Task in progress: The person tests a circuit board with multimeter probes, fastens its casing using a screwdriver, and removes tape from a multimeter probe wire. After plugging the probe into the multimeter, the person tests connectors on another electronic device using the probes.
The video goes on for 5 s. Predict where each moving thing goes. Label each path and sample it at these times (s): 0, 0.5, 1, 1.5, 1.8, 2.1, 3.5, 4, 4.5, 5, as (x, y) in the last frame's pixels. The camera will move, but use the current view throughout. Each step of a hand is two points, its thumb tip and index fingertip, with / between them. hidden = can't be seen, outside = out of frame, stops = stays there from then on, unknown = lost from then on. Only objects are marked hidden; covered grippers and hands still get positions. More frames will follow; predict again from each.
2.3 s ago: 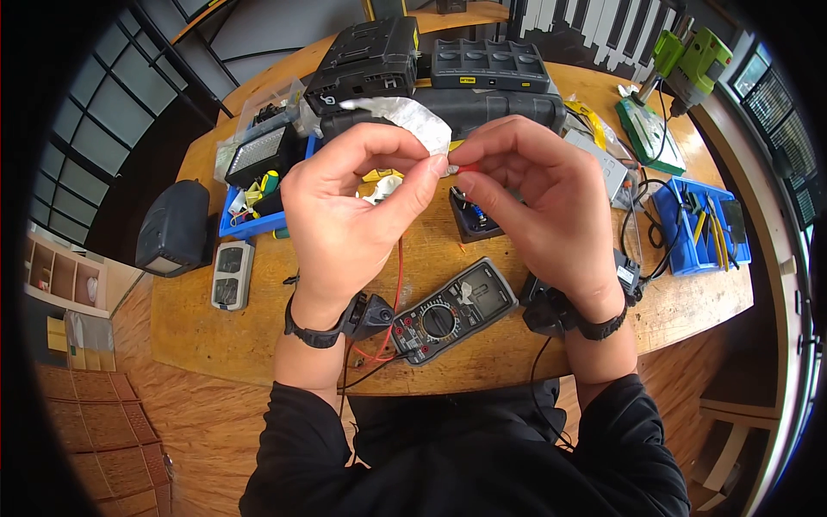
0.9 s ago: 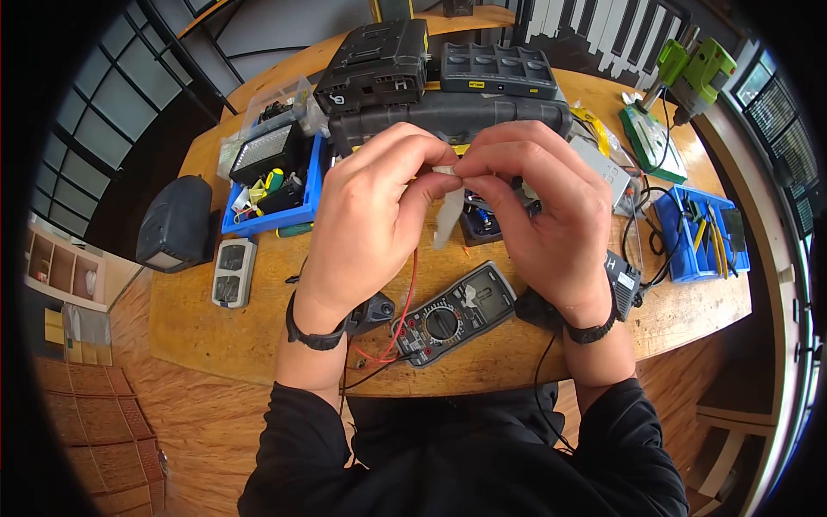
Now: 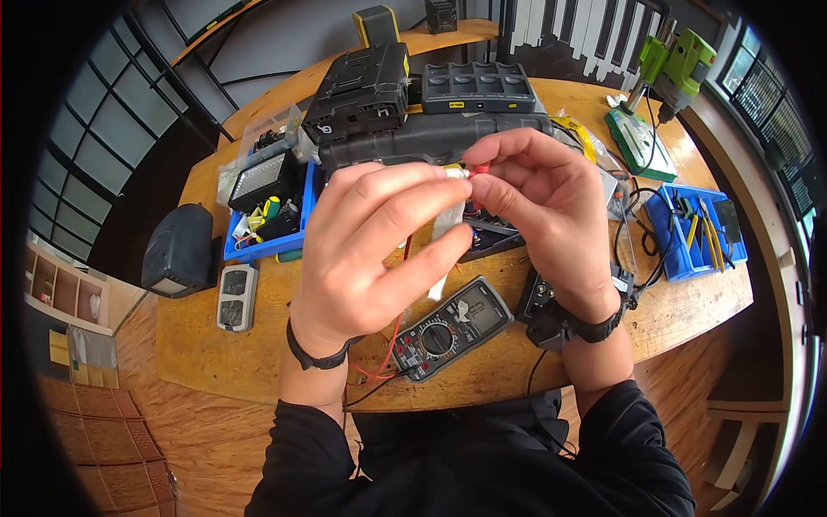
red multimeter test lead with angled plug: (478, 172) (458, 197) (467, 199) (388, 260) (380, 263) (470, 193) (449, 232) (460, 202) (450, 211) (470, 195)
long strip of white tape: (447, 222) (428, 200) (429, 211) (387, 197) (396, 201) (429, 199) (408, 206) (401, 183) (416, 211) (432, 193)
left hand: (439, 240)/(469, 222) (415, 193)/(401, 180) (418, 196)/(405, 181) (414, 188)/(419, 173) (420, 199)/(426, 176) (388, 170)/(370, 129) (408, 199)/(407, 188) (413, 187)/(402, 155) (416, 196)/(401, 141) (424, 210)/(417, 176)
right hand: (473, 181)/(469, 157) (445, 209)/(431, 178) (440, 219)/(431, 193) (435, 221)/(431, 196) (432, 229)/(420, 210) (444, 205)/(435, 189) (432, 217)/(424, 199) (426, 211)/(429, 183) (427, 216)/(413, 186) (444, 207)/(437, 168)

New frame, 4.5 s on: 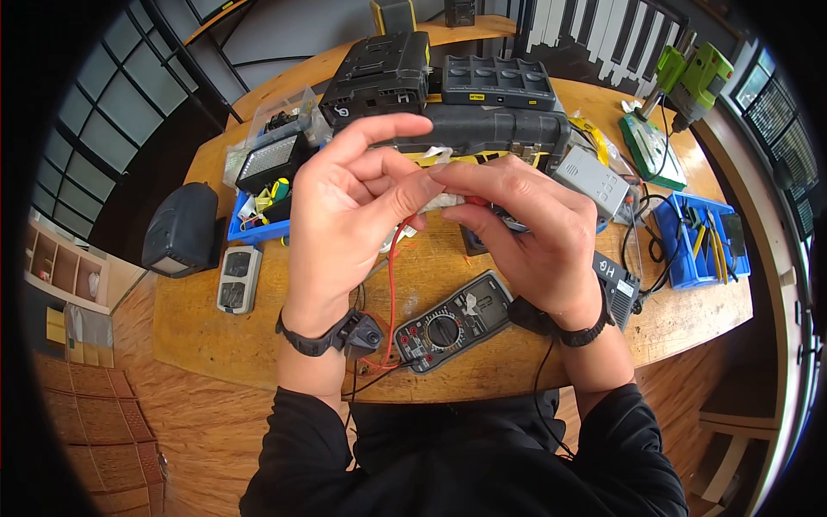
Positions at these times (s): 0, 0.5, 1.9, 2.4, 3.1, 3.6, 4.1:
red multimeter test lead with angled plug: (476, 200) (497, 186) (486, 209) (483, 213) (482, 212) (478, 214) (482, 204)
long strip of white tape: (441, 198) (459, 180) hidden (478, 201) (465, 188) (455, 179) (470, 189)
left hand: (443, 182)/(428, 126) (449, 198)/(446, 162) (446, 201)/(464, 176) (446, 214)/(461, 197) (453, 215)/(461, 198) (448, 194)/(444, 189) (443, 184)/(451, 175)
right hand: (451, 204)/(443, 171) (469, 196)/(468, 155) (480, 177)/(462, 168) (476, 178)/(460, 170) (473, 177)/(457, 171) (467, 186)/(454, 178) (473, 177)/(471, 162)

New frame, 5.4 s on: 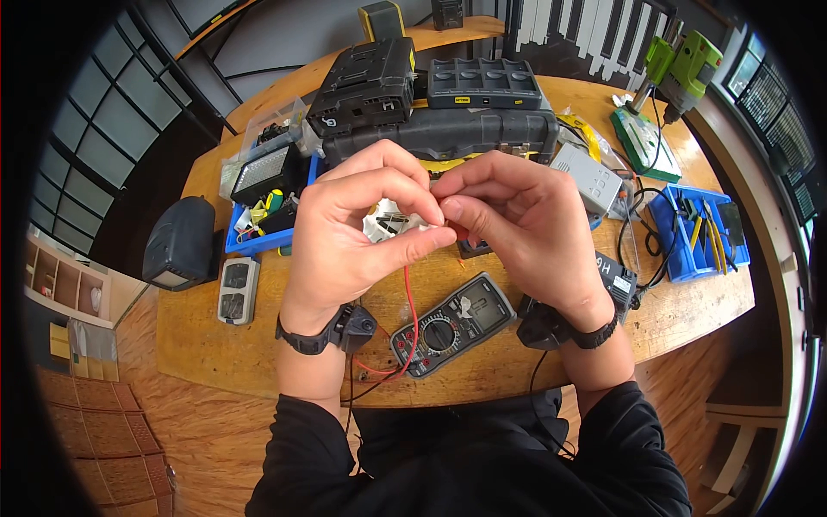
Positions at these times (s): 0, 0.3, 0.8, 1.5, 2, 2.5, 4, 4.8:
red multimeter test lead with angled plug: (457, 231) (454, 232) (437, 202) (439, 191) (408, 258) (438, 243) (436, 174) (485, 163)
long strip of white tape: hidden (412, 188) (417, 208) (424, 186) (419, 217) (427, 271) hidden (456, 205)
left hand: (448, 236)/(438, 215) (440, 204)/(423, 198) (417, 173)/(415, 164) (428, 194)/(423, 170) (427, 230)/(432, 231) (438, 308)/(445, 259) (439, 207)/(431, 179) (446, 223)/(434, 202)
right hand: (444, 204)/(436, 194) (440, 212)/(437, 195) (438, 207)/(440, 186) (454, 194)/(455, 175) (452, 232)/(437, 208) (457, 249)/(442, 250) (436, 203)/(438, 163) (468, 183)/(456, 158)

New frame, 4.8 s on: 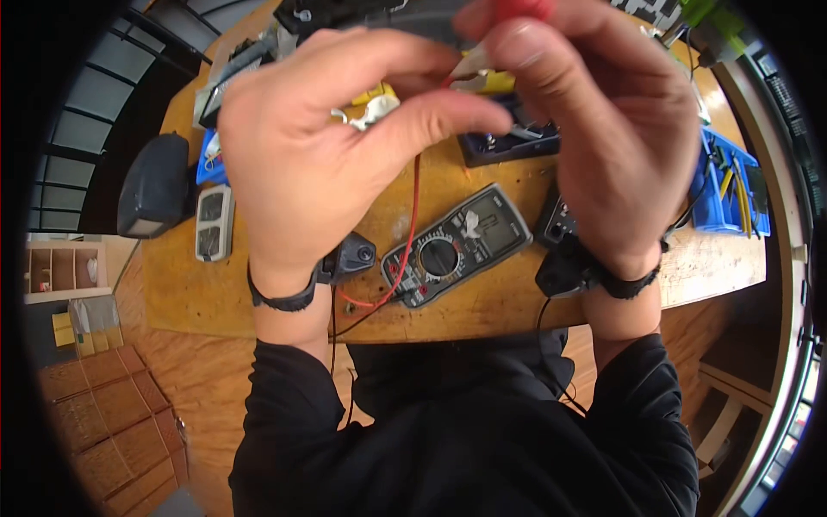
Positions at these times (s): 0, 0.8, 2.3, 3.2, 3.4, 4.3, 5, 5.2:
red multimeter test lead with angled plug: (521, 9) (682, 25) outside outside outside outside outside outside
long strip of white tape: (473, 61) (598, 8) (482, 25) (486, 33) (488, 26) (490, 18) (495, 13) (505, 10)
small scrap of white tape: (472, 224) (472, 224) outside (451, 19) (455, 18) (450, 3) (474, 7) (491, 2)
left hand: (454, 98)/(436, 65) (458, 168)/(474, 142) (405, 34)/outside (452, 62)/(423, 4) (451, 62)/(425, 6) (436, 50)/(422, 14) (445, 64)/(463, 10) (473, 84)/(476, 15)
right hand: (496, 23)/outside (660, 21)/outside (493, 18)/outside (490, 26)/(485, 0) (498, 15)/outside (513, 11)/outside (506, 21)/outside (516, 18)/outside

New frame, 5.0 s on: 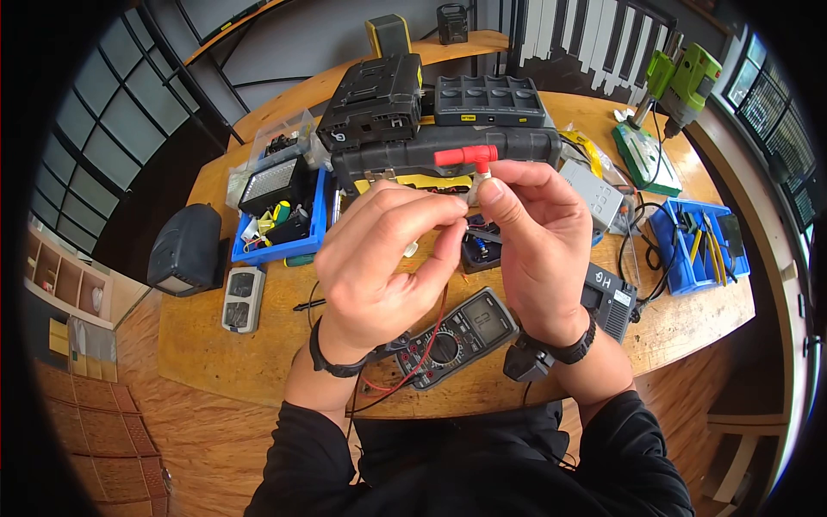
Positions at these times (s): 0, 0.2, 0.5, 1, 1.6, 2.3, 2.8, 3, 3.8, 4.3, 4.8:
red multimeter test lead with angled plug: (468, 156) (474, 153) (475, 154) (442, 141) (476, 163) (501, 196) (497, 200) (494, 203) (504, 211) (490, 196) (444, 173)
long strip of white tape: (477, 186) (483, 183) (484, 184) (443, 176) (460, 190) (465, 208) (465, 206) (463, 210) (463, 213) (469, 195) (450, 199)
small scrap of white tape: (463, 200) (470, 201) (455, 197) (427, 185) (443, 196) (452, 204) (449, 201) (448, 209) hidden hidden hidden
left hand: (447, 220)/(457, 200) (464, 237)/(463, 210) (463, 220)/(445, 184) (432, 204)/(426, 178) (445, 209)/(449, 190) (449, 219)/(455, 216) (442, 218)/(450, 205) (438, 213)/(447, 190) (450, 215)/(444, 201) (444, 212)/(454, 190) (441, 207)/(440, 195)
right hand: (483, 193)/(486, 170) (489, 190)/(491, 167) (490, 196)/(491, 168) (479, 197)/(472, 159) (460, 206)/(466, 163) (462, 214)/(467, 191) (457, 219)/(466, 187) (458, 222)/(462, 194) (462, 216)/(470, 201) (478, 188)/(466, 181) (458, 213)/(445, 178)

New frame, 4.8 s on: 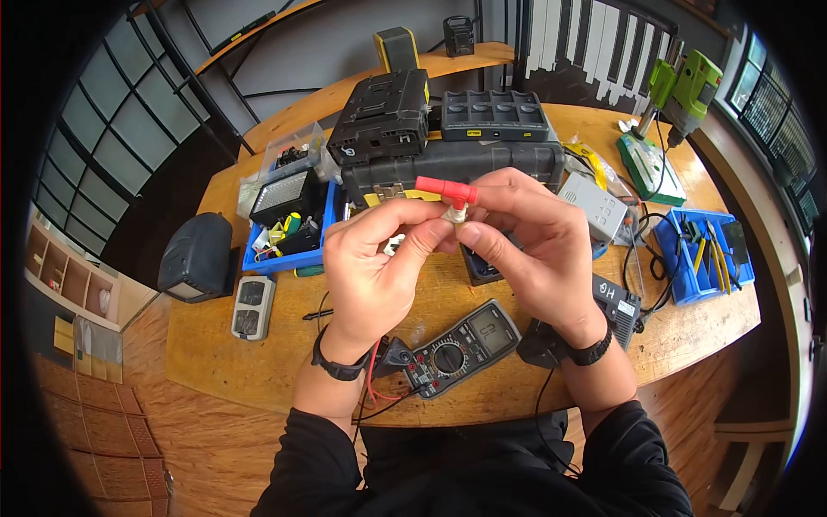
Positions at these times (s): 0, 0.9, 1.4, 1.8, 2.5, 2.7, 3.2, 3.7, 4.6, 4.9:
red multimeter test lead with angled plug: (448, 190) (452, 176) (383, 347) (376, 317) (435, 307) (408, 353) (359, 343) (387, 355) (434, 396) (432, 385)
long strip of white tape: (455, 215) (454, 209) hidden hidden hidden hidden (367, 367) (368, 363) hidden hidden
left hand: (446, 222)/(445, 211) (450, 228)/(450, 216) (471, 239)/(464, 215) (438, 241)/(423, 198) (391, 388)/(344, 334) (417, 401)/(371, 348) (374, 372)/(345, 347) (372, 371)/(364, 353) (432, 401)/(425, 395) (431, 389)/(425, 386)
right hand: (462, 229)/(450, 195) (460, 231)/(443, 200) (475, 210)/(458, 186) (481, 219)/(463, 188) (410, 350)/(415, 338) (382, 389)/(382, 373) (377, 373)/(366, 369) (392, 364)/(381, 355) (435, 285)/(424, 259) (437, 289)/(429, 262)

